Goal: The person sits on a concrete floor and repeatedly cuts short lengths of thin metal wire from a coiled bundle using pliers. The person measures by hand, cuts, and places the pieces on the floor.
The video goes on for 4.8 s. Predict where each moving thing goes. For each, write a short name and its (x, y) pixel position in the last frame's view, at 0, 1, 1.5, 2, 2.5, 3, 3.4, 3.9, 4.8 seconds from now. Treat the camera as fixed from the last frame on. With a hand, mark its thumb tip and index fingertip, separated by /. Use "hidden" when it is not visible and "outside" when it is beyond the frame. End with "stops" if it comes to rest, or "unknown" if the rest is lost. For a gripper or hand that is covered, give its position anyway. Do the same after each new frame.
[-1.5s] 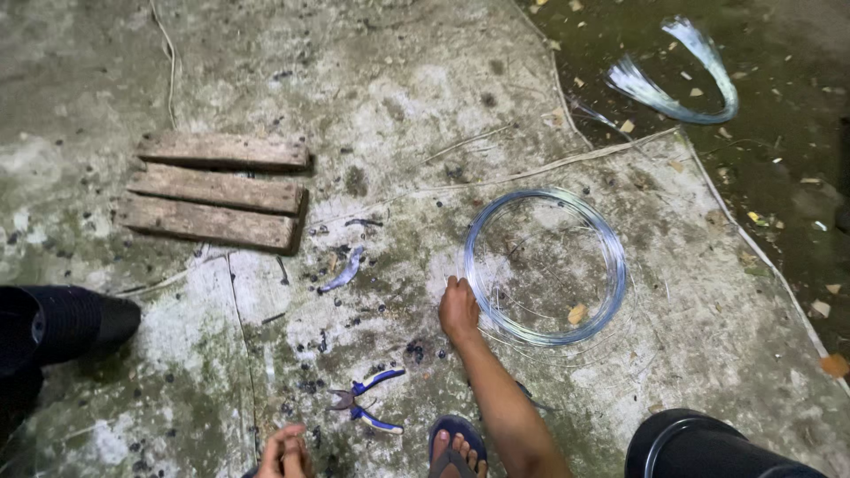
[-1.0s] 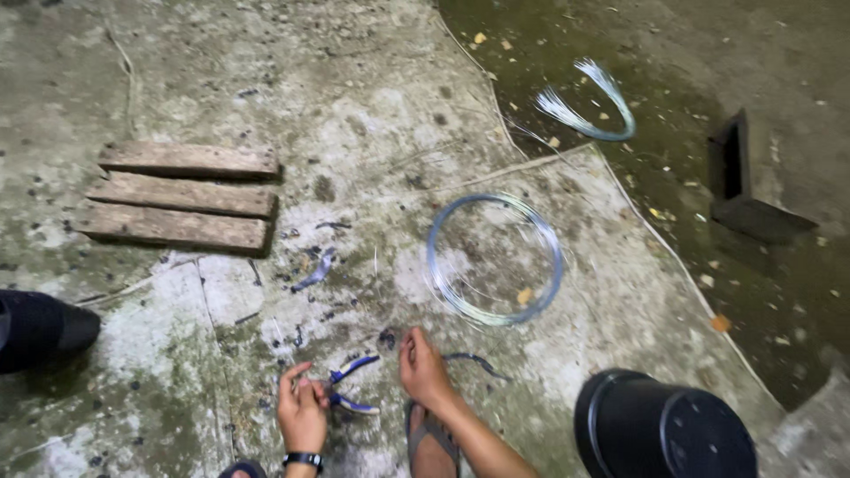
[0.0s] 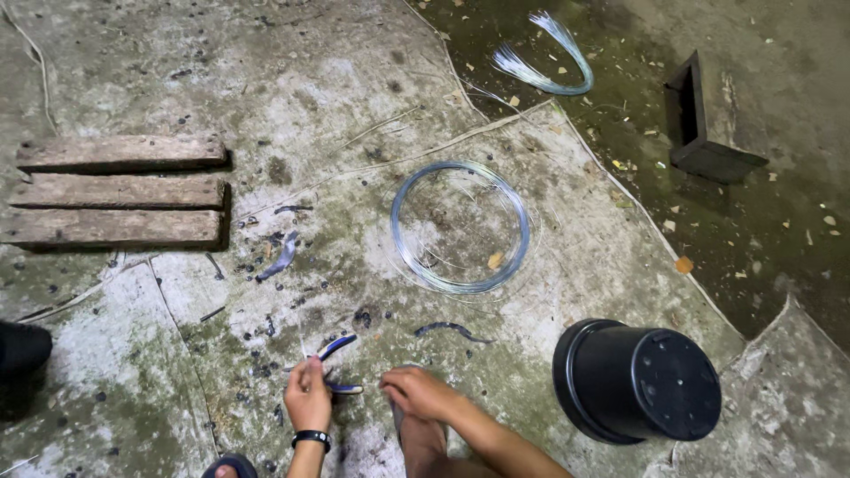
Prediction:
coil of silver wire: (460, 226) (460, 226) (455, 222) (463, 230) (468, 228) (468, 231) (468, 231) (468, 231) (461, 208)
thin wire strand: (304, 343) (368, 179) (362, 188) (355, 179) (346, 189) (362, 195) (343, 218) (284, 201) (222, 228)
left hand: (315, 363)/(316, 364) (375, 206)/(366, 198) (372, 206)/(362, 206) (361, 177)/(357, 190) (355, 204)/(349, 203) (344, 201)/(342, 204) (332, 234)/(330, 237) (282, 201)/(267, 209) (203, 250)/(177, 258)
right hand: (387, 389)/(384, 384) (427, 347)/(434, 341) (496, 224)/(499, 223) (481, 210)/(483, 211) (468, 207)/(469, 209) (402, 192)/(397, 192) (381, 190)/(376, 190) (304, 191)/(302, 189) (370, 196)/(360, 193)

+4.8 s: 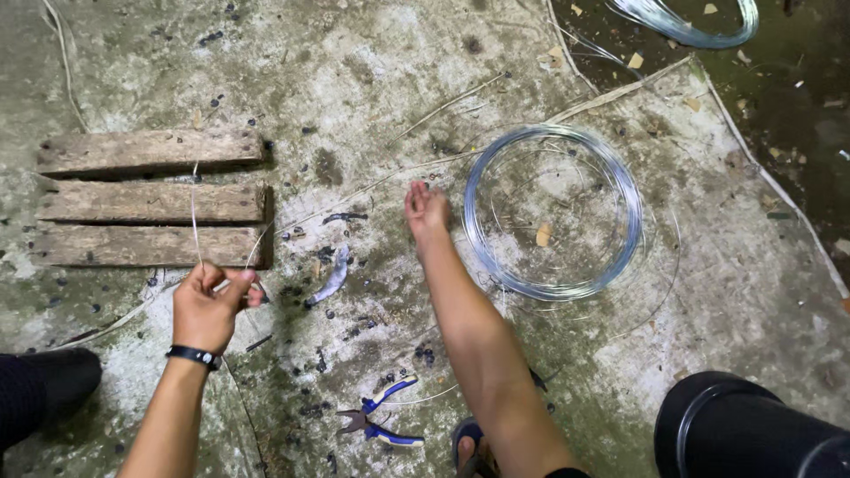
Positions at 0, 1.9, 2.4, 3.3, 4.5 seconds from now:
coil of silver wire: (552, 212) (524, 306) outside stops
thin wire strand: (266, 236) outside (408, 255) (409, 475) outside
left hand: (244, 274)/(214, 288) outside (326, 469)/(359, 463) outside outside

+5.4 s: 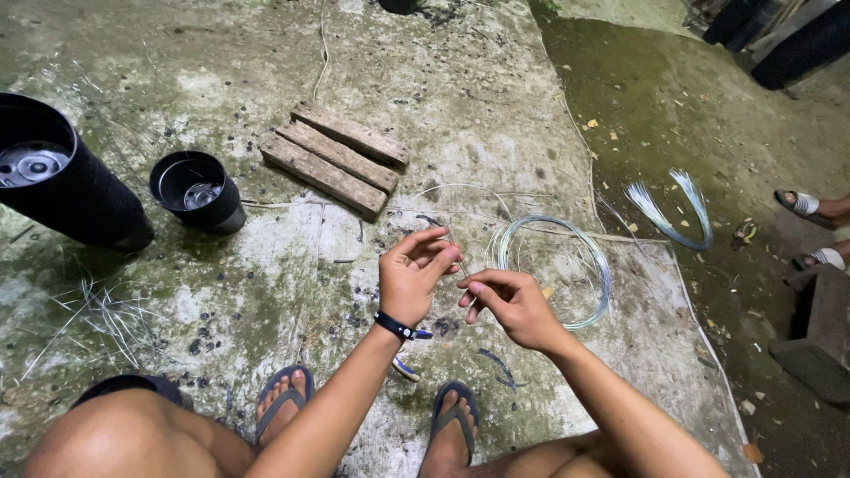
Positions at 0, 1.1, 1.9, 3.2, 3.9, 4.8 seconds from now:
thin wire strand: (465, 275) (469, 272) (470, 272) (458, 278) (416, 257) (420, 268)
left hand: (451, 250)/(447, 230) (460, 259)/(455, 230) (460, 261)/(456, 236) (440, 245)/(438, 235) (358, 215)/(353, 209) (352, 229)/(354, 228)
right hand: (474, 287)/(461, 288) (478, 289)/(473, 263) (480, 293)/(466, 264) (472, 303)/(467, 301) (479, 298)/(477, 300) (481, 291)/(481, 295)

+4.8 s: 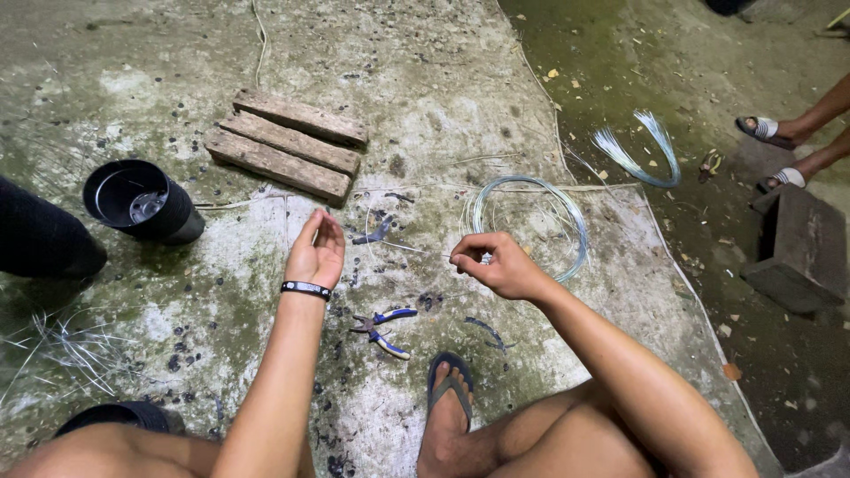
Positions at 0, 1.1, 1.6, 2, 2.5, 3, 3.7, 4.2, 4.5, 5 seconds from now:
thin wire strand: (392, 244) (426, 245) (430, 243) (446, 256) (445, 275) (452, 271) (444, 272) (447, 267) (446, 268) (436, 266)
left hand: (316, 213)/(318, 212) (407, 235)/(411, 238) (391, 231)/(395, 236) (438, 260)/(427, 260) (442, 274)/(432, 273) (439, 272)/(433, 273) (441, 276)/(436, 276) (440, 273)/(433, 272) (442, 271)/(437, 271) (425, 272)/(421, 272)
right hand: (455, 260)/(456, 264) (451, 257)/(450, 260) (461, 255)/(460, 259) (460, 259)/(460, 261) (455, 282)/(453, 278) (468, 272)/(468, 274) (454, 277)/(452, 272) (456, 275)/(458, 269) (452, 275)/(454, 269) (430, 350)/(420, 331)

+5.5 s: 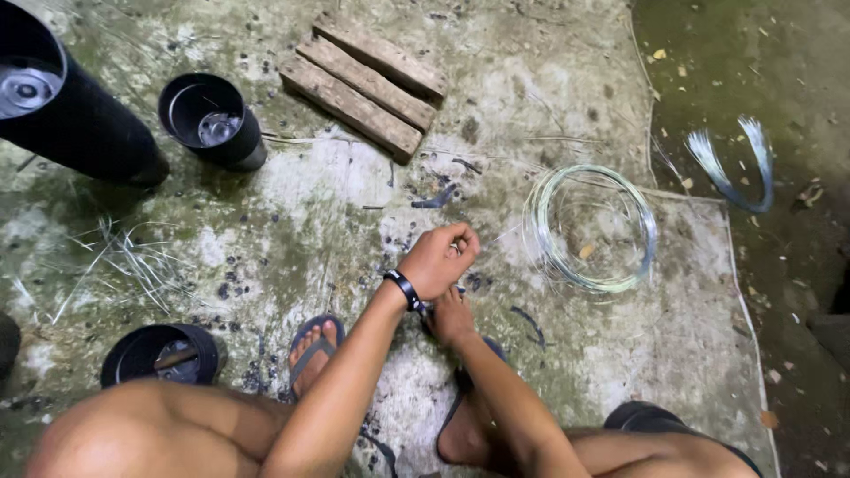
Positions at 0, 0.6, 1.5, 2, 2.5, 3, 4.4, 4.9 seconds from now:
blue-handled pliers: (428, 308) (455, 317) (531, 281) (530, 273) stops
thin wire strand: (471, 242) (478, 234) (506, 246) stops
left hand: (477, 252)/(473, 251) (467, 243)/(461, 246) (494, 254)/(491, 256) stops
right hand: (426, 323)/(434, 294) (453, 310)/(450, 314) (523, 299)/(532, 295) (521, 291)/(529, 288) (521, 291)/(529, 289) (522, 290)/(526, 290) (518, 285)/(532, 274) (518, 285)/(526, 286)

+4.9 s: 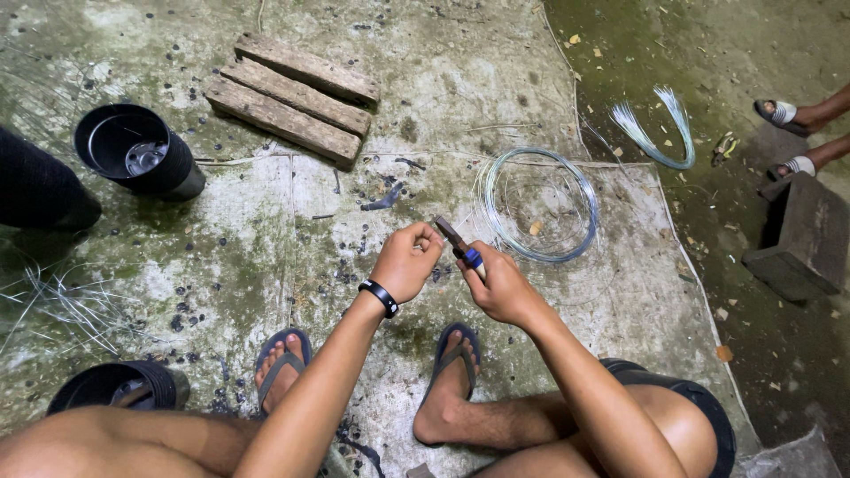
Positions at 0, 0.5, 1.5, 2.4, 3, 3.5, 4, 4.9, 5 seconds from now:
blue-handled pliers: (462, 248) (478, 239) (426, 276) (428, 283) (385, 339) (398, 362) stops
thin wire strand: (446, 235) (440, 236) (427, 239) (413, 243) (403, 210) (405, 213) (443, 252) (454, 254) (449, 257)
left hand: (440, 243)/(438, 246) (410, 266)/(406, 264) (419, 257)/(407, 253) (409, 245)/(406, 246) (387, 235)/(385, 243) (389, 234)/(390, 243) (419, 266)/(423, 267) (432, 275)/(433, 278) (432, 274)/(433, 276)
right hand: (461, 266)/(469, 265) (472, 255)/(476, 253) (434, 294)/(437, 282) (431, 298)/(430, 274) (385, 356)/(405, 332) (363, 320)/(356, 319) (478, 247)/(471, 242) (484, 243)/(471, 235) (469, 248)/(456, 241)

